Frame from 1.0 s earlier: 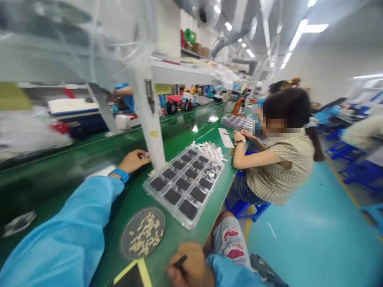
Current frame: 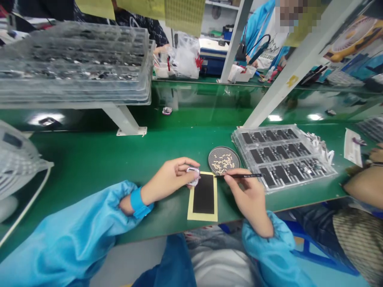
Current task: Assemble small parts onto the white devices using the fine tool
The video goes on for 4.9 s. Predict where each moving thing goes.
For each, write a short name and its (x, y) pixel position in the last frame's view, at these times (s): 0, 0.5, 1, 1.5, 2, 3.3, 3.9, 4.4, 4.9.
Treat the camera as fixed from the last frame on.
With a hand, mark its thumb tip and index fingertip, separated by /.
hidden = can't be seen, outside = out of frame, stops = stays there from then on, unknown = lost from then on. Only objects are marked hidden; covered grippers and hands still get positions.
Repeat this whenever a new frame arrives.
small white device housing: (193, 176) (190, 170) (188, 168) (189, 168) (188, 168) (191, 174) stops
black fine-tipped tweezers: (241, 176) (221, 162) (227, 166) (223, 173) (220, 181) (226, 185) (226, 184) (226, 179) (226, 182)
left hand: (200, 174)/(198, 168) (197, 172)/(196, 169) (196, 171)/(195, 168) (196, 171)/(195, 167) (196, 170)/(196, 167) (202, 176)/(204, 168) stops
right hand: (226, 178)/(227, 174) (209, 166)/(211, 165) (215, 169)/(215, 167) (210, 173)/(210, 171) (207, 179)/(205, 175) (210, 184)/(213, 181) (209, 183)/(212, 181) (212, 179)/(214, 177) (210, 181)/(212, 178)

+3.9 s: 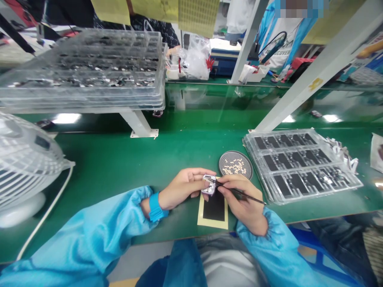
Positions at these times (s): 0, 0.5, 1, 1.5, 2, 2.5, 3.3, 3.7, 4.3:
small white device housing: (209, 185) (209, 186) (209, 184) (209, 186) (209, 185) (208, 183) (211, 189) (204, 181) (213, 193)
black fine-tipped tweezers: (241, 193) (240, 187) (240, 191) (239, 186) (242, 182) (242, 190) (277, 201) (366, 171) (358, 175)
left hand: (214, 183)/(217, 174) (214, 184)/(217, 177) (214, 183)/(216, 175) (215, 185)/(217, 177) (216, 181)/(216, 173) (210, 179)/(215, 171) (217, 185)/(215, 175) (215, 181)/(209, 172) (224, 186)/(218, 187)
right hand: (222, 190)/(226, 189) (225, 186)/(228, 184) (223, 188)/(225, 185) (224, 186)/(226, 184) (228, 182)/(232, 181) (228, 190)/(231, 188) (286, 192)/(279, 200) (351, 169)/(365, 183) (336, 171)/(328, 172)

